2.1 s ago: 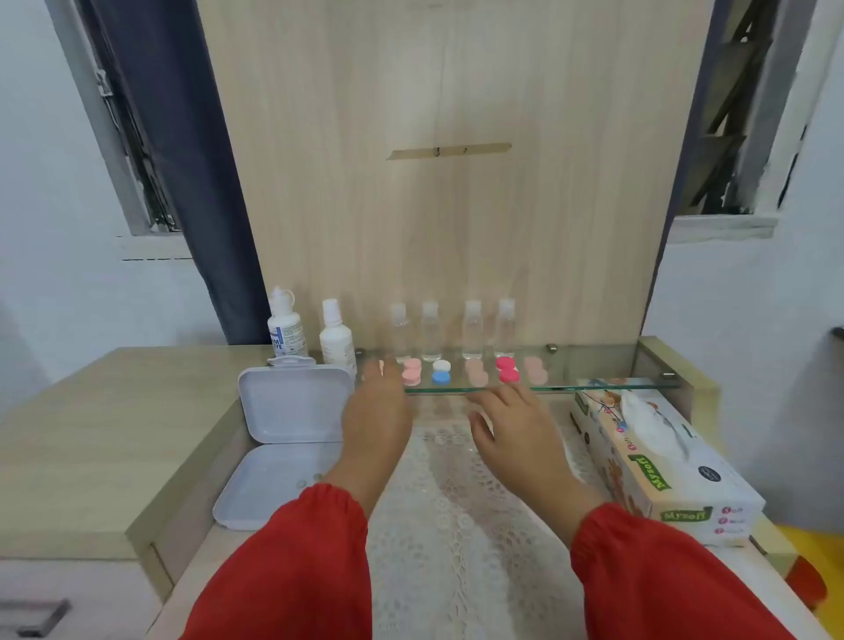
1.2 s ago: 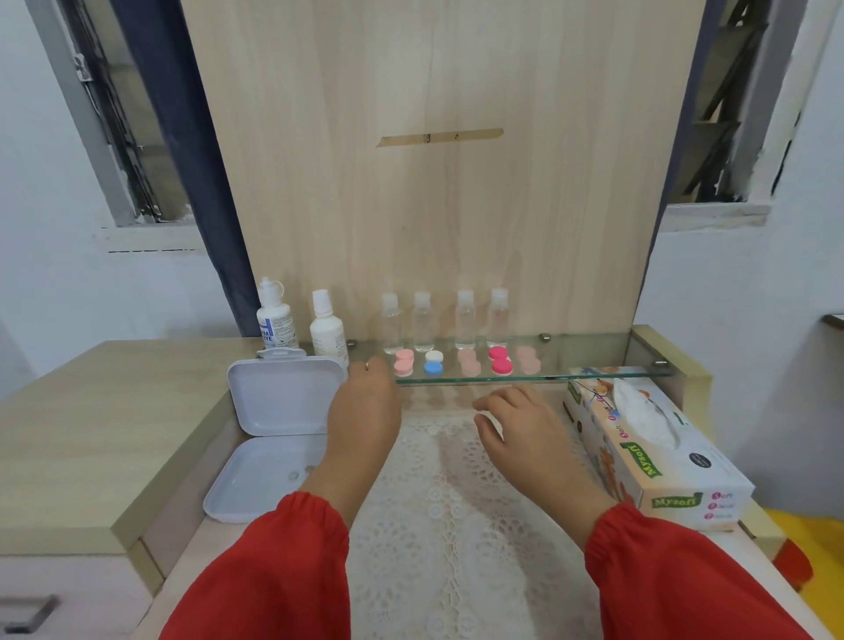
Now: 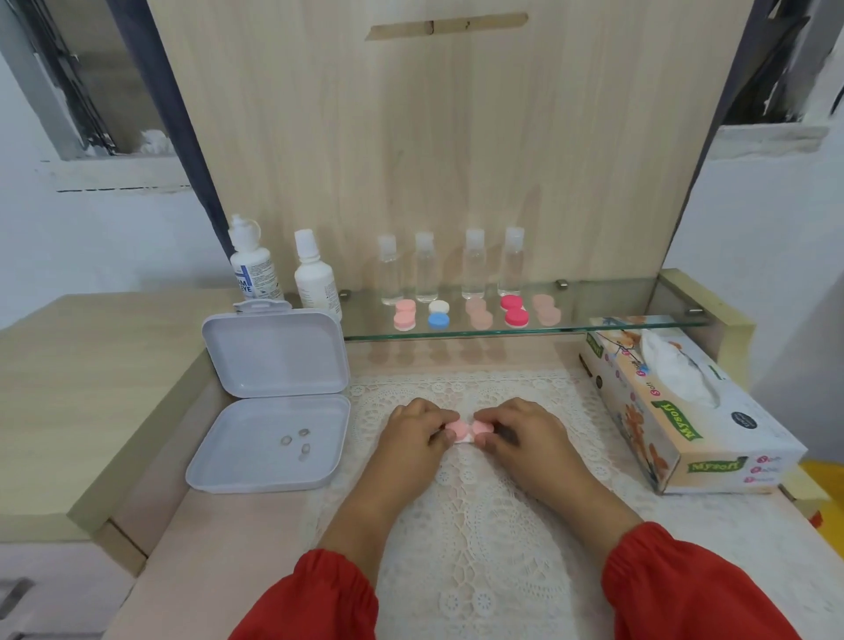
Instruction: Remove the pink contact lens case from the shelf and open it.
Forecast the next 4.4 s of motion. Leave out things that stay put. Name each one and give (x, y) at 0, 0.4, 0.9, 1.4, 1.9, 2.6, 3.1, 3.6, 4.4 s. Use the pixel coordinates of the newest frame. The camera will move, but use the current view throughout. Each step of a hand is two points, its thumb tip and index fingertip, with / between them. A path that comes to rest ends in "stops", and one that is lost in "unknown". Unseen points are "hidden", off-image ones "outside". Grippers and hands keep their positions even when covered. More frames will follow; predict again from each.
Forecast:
pink lens case cap: (458, 429) (459, 429) (463, 431) (461, 431) (462, 430) (461, 430) (459, 428) (462, 429) (450, 403)
left hand: (450, 425)/(459, 408) (454, 423)/(458, 409) (455, 423)/(461, 404) (461, 427)/(463, 399) (461, 427)/(464, 412) (464, 425)/(459, 415) (473, 428)/(463, 418) (462, 426)/(456, 393) (445, 401)/(448, 386)

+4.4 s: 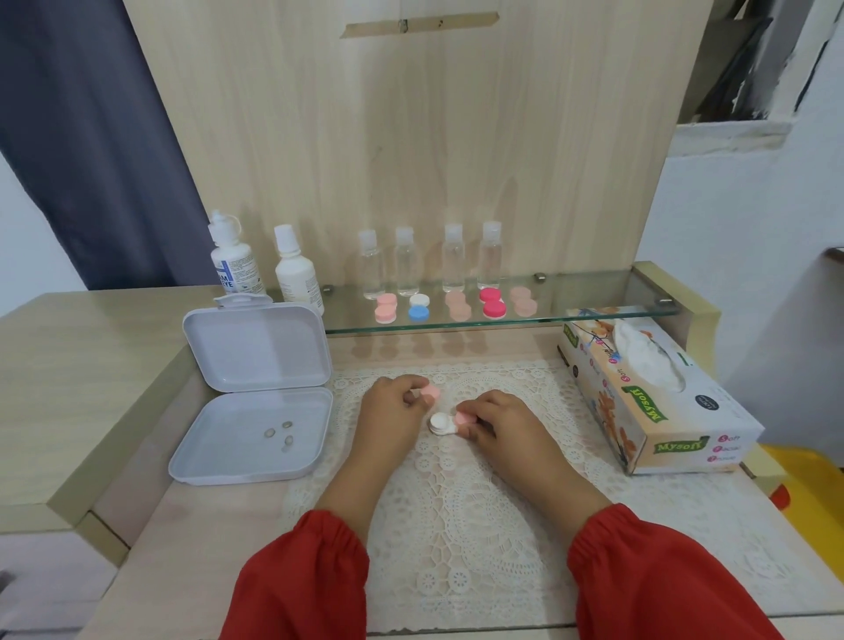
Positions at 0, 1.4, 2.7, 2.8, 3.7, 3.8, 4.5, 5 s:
pink lens case cap: (430, 393) (449, 393) stops
pink lens case cap: (464, 418) (466, 417) (467, 418) (467, 419) (467, 418) (467, 419) (468, 414) (474, 392)
left hand: (426, 391)/(429, 377) (449, 419)/(443, 405) stops
right hand: (456, 421)/(452, 402) (451, 422)/(463, 405) (460, 423)/(459, 399) (454, 424)/(468, 401) (457, 426)/(464, 400) (453, 426)/(468, 409) (460, 422)/(464, 414) (474, 398)/(473, 379)

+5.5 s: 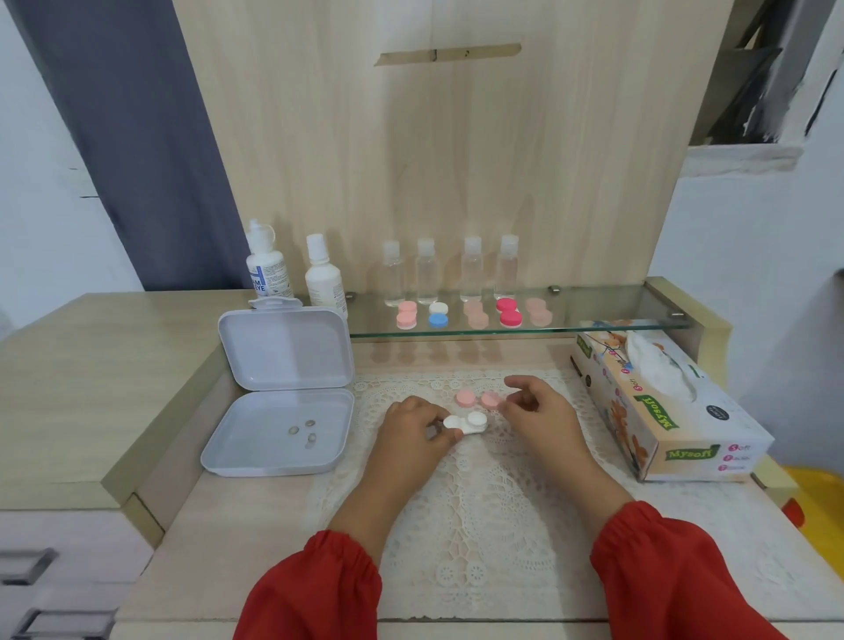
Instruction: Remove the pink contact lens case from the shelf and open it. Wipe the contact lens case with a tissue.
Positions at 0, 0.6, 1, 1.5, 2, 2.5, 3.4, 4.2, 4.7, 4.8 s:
white contact lens case base: (466, 422) (304, 394) (302, 394) (411, 387) (462, 427) (462, 428) (464, 428) hidden hidden hidden
white tissue sheet: (658, 367) (658, 367) (658, 367) (658, 367) (658, 367) (658, 367) (680, 320) (436, 425) (471, 446) (464, 439)
left hand: (458, 425)/(452, 413) (295, 404)/(294, 386) (287, 408)/(292, 394) (404, 395)/(401, 392) (455, 424)/(449, 410) (456, 425)/(441, 399) (439, 404)/(443, 402) (441, 428)/(437, 390) (452, 428)/(454, 421) (443, 422)/(447, 421)
right hand: (496, 396)/(502, 376) (462, 433)/(453, 423) (463, 432)/(454, 423) (479, 414)/(469, 418) (484, 409)/(476, 420) (548, 364)/(537, 366) (716, 315)/(713, 317) (451, 426)/(439, 428) (483, 425)/(469, 406) (480, 424)/(466, 403)

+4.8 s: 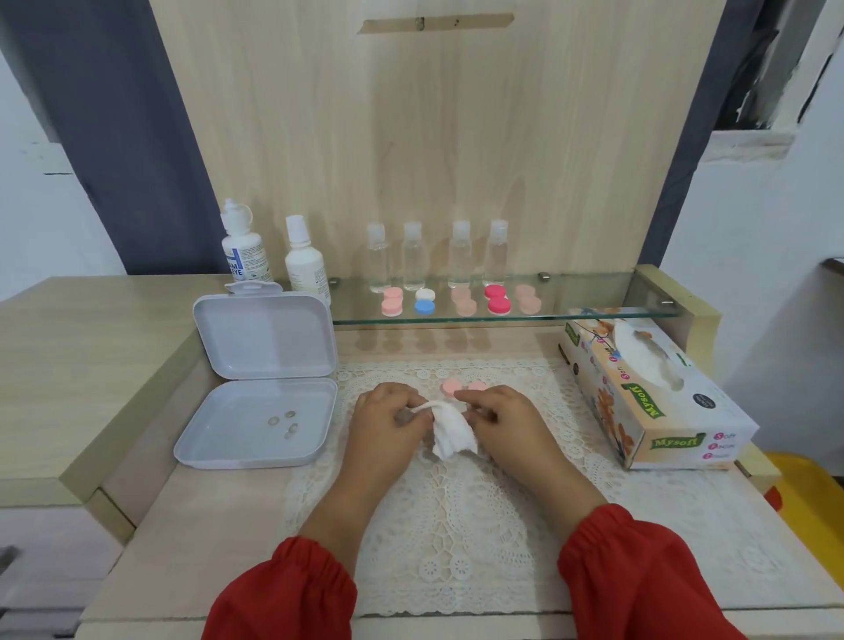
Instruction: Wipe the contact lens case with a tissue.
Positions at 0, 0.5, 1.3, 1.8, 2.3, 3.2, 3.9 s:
white tissue sheet: (450, 429) (445, 420) (449, 409) (434, 402) (445, 398) (448, 399) (460, 396)
left hand: (428, 411)/(432, 410) (428, 417)/(432, 406) (439, 417)/(440, 421) (410, 388)/(420, 388) (432, 446)/(448, 414) (439, 427)/(457, 411) (461, 402)/(466, 398)
right hand: (466, 413)/(452, 392) (458, 422)/(462, 419) (455, 423)/(464, 398) (455, 423)/(467, 402) (459, 422)/(467, 398) (461, 422)/(467, 400) (457, 422)/(468, 392)

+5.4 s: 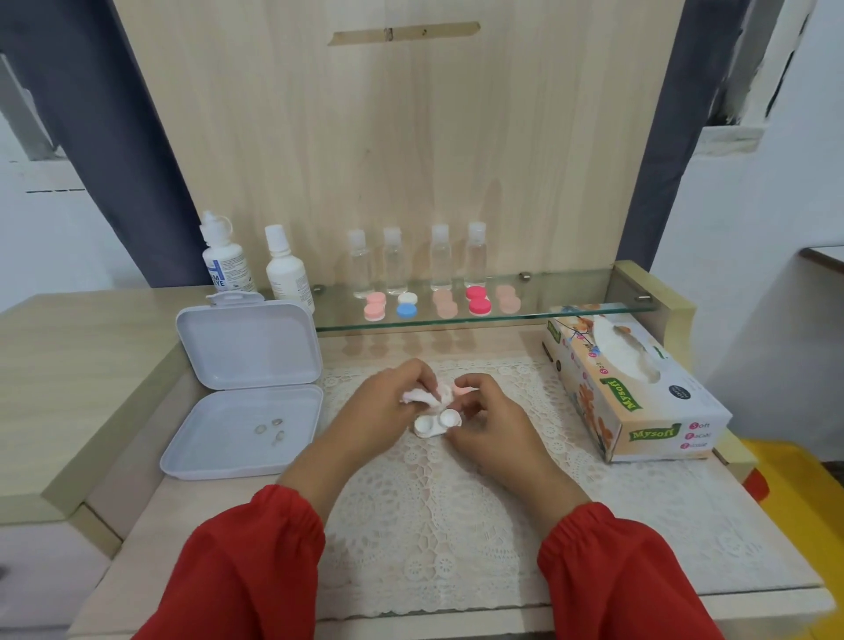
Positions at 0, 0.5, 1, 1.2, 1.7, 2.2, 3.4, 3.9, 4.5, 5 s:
white contact lens case base: (438, 422) (455, 405) (444, 412) (443, 410) (457, 398) (459, 392) (464, 392) (456, 398) (453, 390) (450, 393)
white tissue sheet: (429, 396) (449, 400) (436, 394) (414, 389) (448, 397) (431, 395) (450, 383) (444, 376) (420, 380) (422, 388)
left hand: (428, 402)/(438, 392) (436, 409)/(447, 398) (427, 387)/(436, 383) (407, 398)/(418, 392) (444, 395)/(456, 386) (411, 406)/(429, 386) (435, 413)/(452, 402) (444, 396)/(433, 401) (424, 385)/(432, 389) (449, 406)/(427, 348)
right hand: (445, 423)/(452, 384) (462, 407)/(470, 375) (451, 425)/(450, 385) (453, 424)/(453, 384) (457, 405)/(466, 371) (460, 404)/(468, 369) (463, 402)/(471, 369) (452, 413)/(460, 376) (454, 402)/(467, 371) (454, 405)/(462, 373)

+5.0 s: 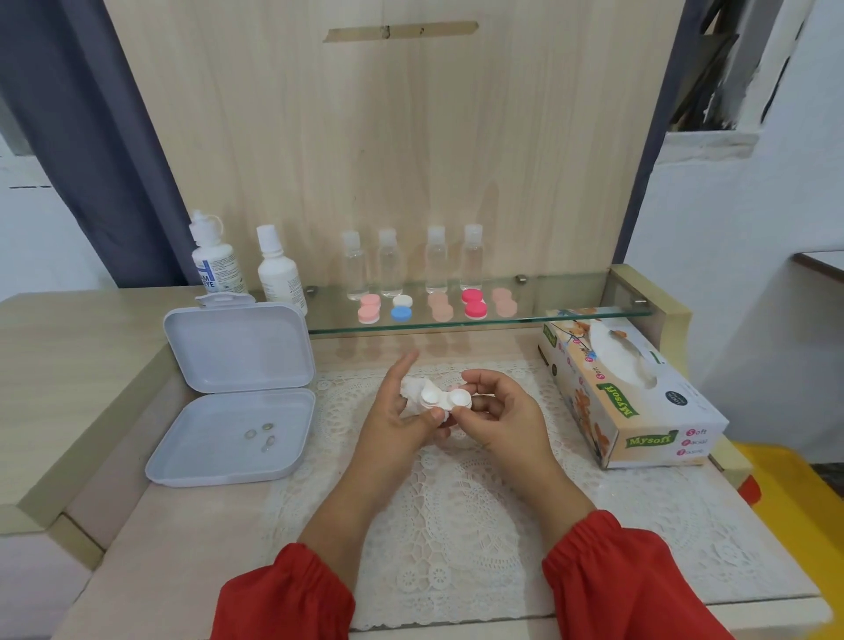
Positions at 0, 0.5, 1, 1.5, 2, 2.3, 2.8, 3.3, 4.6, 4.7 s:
white contact lens case base: (446, 399) (444, 390) (443, 399) (439, 396) (433, 406) (434, 408) (420, 397) (429, 403) (438, 411) (439, 411)
white tissue sheet: (417, 393) (407, 377) (420, 409) (457, 401) (445, 394) (445, 405) (437, 392) (446, 401) stops
left hand: (445, 412)/(422, 352) (442, 405)/(438, 382) (440, 412)/(437, 384) (436, 409)/(429, 376) (432, 418)/(430, 386) (439, 423)/(438, 392) (425, 410)/(415, 383) (430, 415)/(425, 388) (441, 422)/(440, 395) (443, 426)/(442, 397)
right hand: (449, 410)/(458, 378) (447, 406)/(443, 404) (466, 389)/(455, 390) (462, 397)/(458, 391) (463, 377)/(454, 389) (453, 403)/(432, 390) (446, 381)/(442, 370) (446, 397)/(451, 375) (438, 417)/(453, 378) (446, 408)/(458, 377)

